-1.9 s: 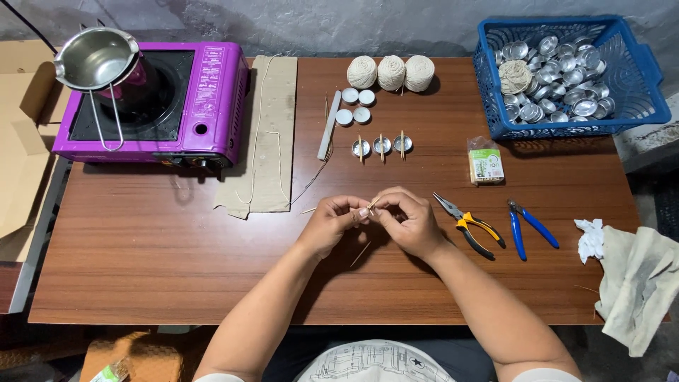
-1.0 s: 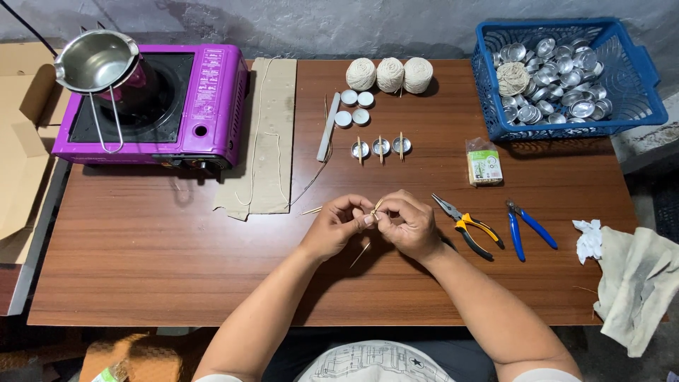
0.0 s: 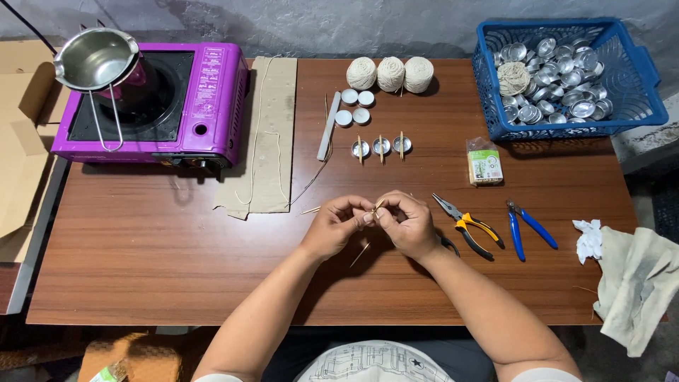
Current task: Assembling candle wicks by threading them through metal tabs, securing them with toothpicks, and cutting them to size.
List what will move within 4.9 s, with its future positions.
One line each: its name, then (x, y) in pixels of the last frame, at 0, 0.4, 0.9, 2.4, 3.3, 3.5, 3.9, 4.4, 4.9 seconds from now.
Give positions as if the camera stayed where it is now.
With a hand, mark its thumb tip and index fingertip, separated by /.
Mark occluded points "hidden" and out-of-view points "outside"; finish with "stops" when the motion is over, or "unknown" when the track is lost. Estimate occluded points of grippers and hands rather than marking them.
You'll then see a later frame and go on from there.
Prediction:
toothpick holder with wick: (376, 211) (379, 215) (374, 230) (378, 216) (371, 207) (365, 213) (376, 216) (378, 209) (376, 207)
left hand: (376, 215)/(375, 205) (376, 219)/(374, 208) (373, 228)/(366, 215) (377, 231)/(375, 217) (360, 204)/(361, 198) (363, 205)/(367, 206) (368, 218)/(376, 218) (376, 219)/(372, 211) (373, 215)/(377, 213)
right hand: (378, 208)/(379, 210) (380, 215)/(379, 219) (373, 229)/(377, 232) (382, 210)/(383, 214) (374, 212)/(374, 214) (369, 217)/(369, 217) (376, 212)/(377, 215) (383, 205)/(384, 207) (381, 203)/(379, 206)

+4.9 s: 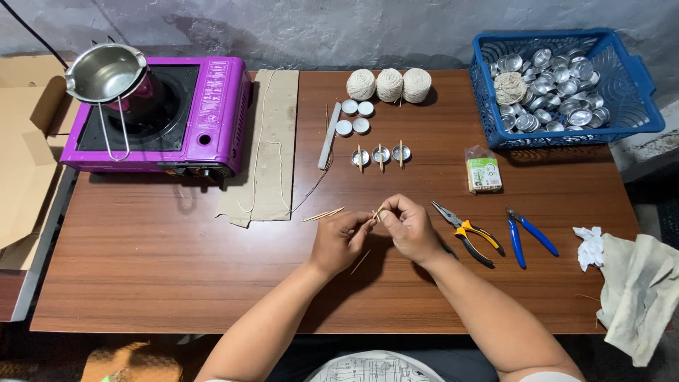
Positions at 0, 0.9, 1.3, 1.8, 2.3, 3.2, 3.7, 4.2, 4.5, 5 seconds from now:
blue-handled cutters: (525, 231) (525, 231) (525, 231) (525, 231) (518, 239) (532, 242) (494, 257) (414, 268) (405, 259) (392, 245)
right hand: (382, 210)/(380, 213) (378, 215)/(380, 206) (382, 210)/(381, 211) (405, 208)/(408, 184) (503, 248)/(526, 220) (530, 240)/(537, 237) (493, 255)/(479, 226) (417, 273)/(384, 253) (406, 279)/(377, 253) (385, 263)/(371, 242)

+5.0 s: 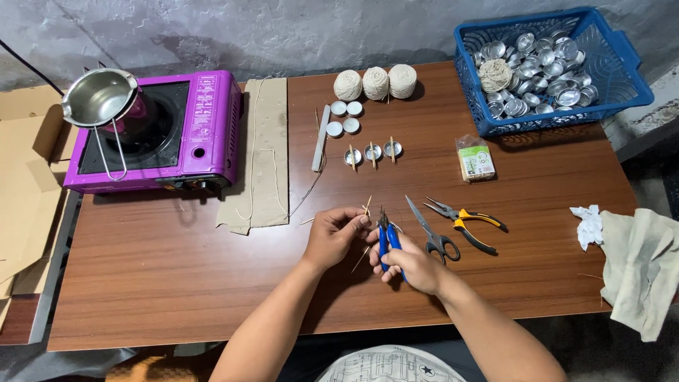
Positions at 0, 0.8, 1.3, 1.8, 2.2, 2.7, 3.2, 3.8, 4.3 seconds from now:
blue-handled cutters: (388, 240) (386, 241) (385, 241) (385, 241) (386, 239) (386, 236) (386, 240) (386, 242) (473, 209)
right hand: (383, 258)/(368, 240) (385, 259)/(365, 248) (382, 259)/(364, 249) (384, 258)/(365, 247) (381, 251)/(366, 248) (373, 239)/(371, 254) (374, 246)/(367, 247) (373, 247)/(366, 245) (461, 216)/(470, 199)

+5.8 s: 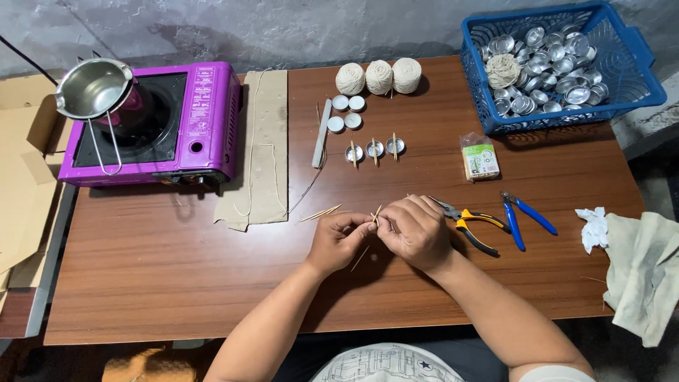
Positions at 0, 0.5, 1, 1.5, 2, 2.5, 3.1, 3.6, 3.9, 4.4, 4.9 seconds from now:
toothpick holder with wick: (376, 218) (381, 225) (379, 224) (378, 219) (380, 223) (375, 217) (377, 220) (376, 222) (354, 202) (368, 211) (366, 212)
left hand: (375, 225)/(377, 222) (366, 222)/(372, 223) (361, 223)/(369, 221) (374, 227)/(376, 224) (370, 228)/(375, 226) (370, 223)/(374, 222) (377, 229)/(381, 228) (376, 231)/(377, 231) (357, 207)/(358, 206) (369, 214)/(369, 214) (372, 220)/(371, 220)
right hand: (383, 213)/(382, 219) (380, 225)/(383, 230) (387, 232)/(383, 230) (381, 219)/(382, 219) (379, 225)/(380, 229) (388, 220)/(384, 216) (382, 217)/(378, 217) (381, 214)/(377, 217) (387, 212)/(383, 205) (367, 222)/(364, 227) (371, 226)/(368, 232)

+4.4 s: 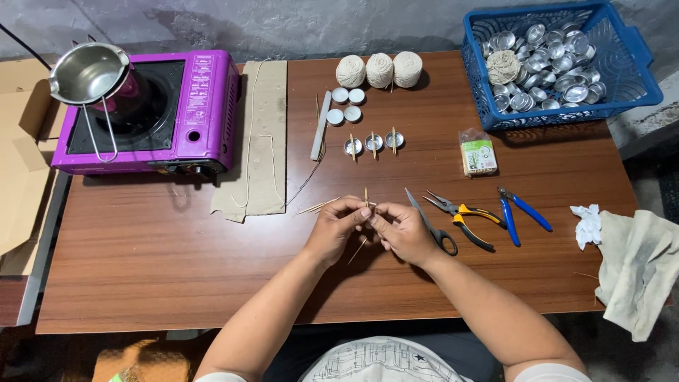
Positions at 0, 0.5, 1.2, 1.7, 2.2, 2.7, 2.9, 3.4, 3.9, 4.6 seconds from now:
toothpick holder with wick: (367, 204) (366, 205) (365, 203) (359, 197) (355, 190) (353, 191) (354, 191) (353, 187) (351, 187) (344, 185)
aluminium tealight cup: hidden hidden hidden hidden hidden hidden (489, 58) (412, 134) stops
left hand: (369, 207)/(368, 207) (371, 213)/(371, 214) (373, 213)/(373, 212) (365, 206)/(365, 211) (360, 201)/(360, 207) (358, 199)/(358, 201) (359, 199)/(359, 201) (356, 195)/(357, 198) (358, 195)/(359, 197) (350, 192)/(351, 193)
right hand: (366, 215)/(363, 220) (370, 219)/(368, 225) (370, 217)/(366, 227) (375, 224)/(370, 222) (540, 71)/(535, 71) (524, 70)/(527, 81) (490, 66)/(488, 66) (414, 143)/(415, 131) (418, 147)/(418, 128) (370, 240)/(367, 205)

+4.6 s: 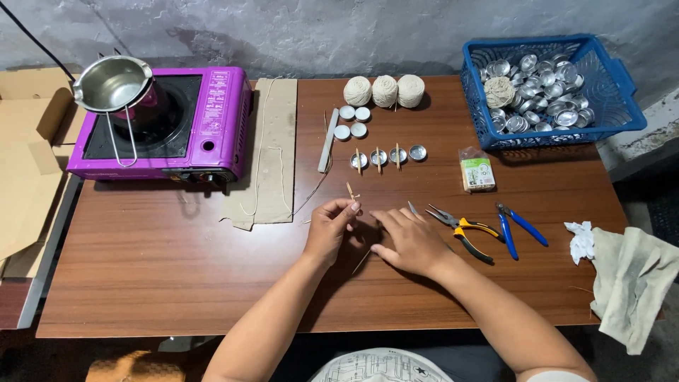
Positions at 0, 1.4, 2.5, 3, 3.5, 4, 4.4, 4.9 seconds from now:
toothpick holder with wick: (352, 196) (417, 153) stops
wooden toothpick: (307, 223) (307, 223) (335, 212) (336, 214) (332, 195) (349, 201) (365, 205) (365, 207)
left hand: (358, 203)/(358, 204) (373, 214)/(372, 210) (329, 212)/(327, 204) (325, 222)/(321, 219) (331, 204)/(327, 207) (353, 207)/(352, 192) (366, 213)/(361, 189) (363, 212)/(363, 190)
right hand: (375, 251)/(373, 217) (419, 168)/(418, 175) (417, 194)/(416, 191) (410, 191)/(408, 191) (410, 192)/(408, 192) (410, 195)/(408, 195) (404, 198)/(403, 198) (388, 207)/(384, 199)

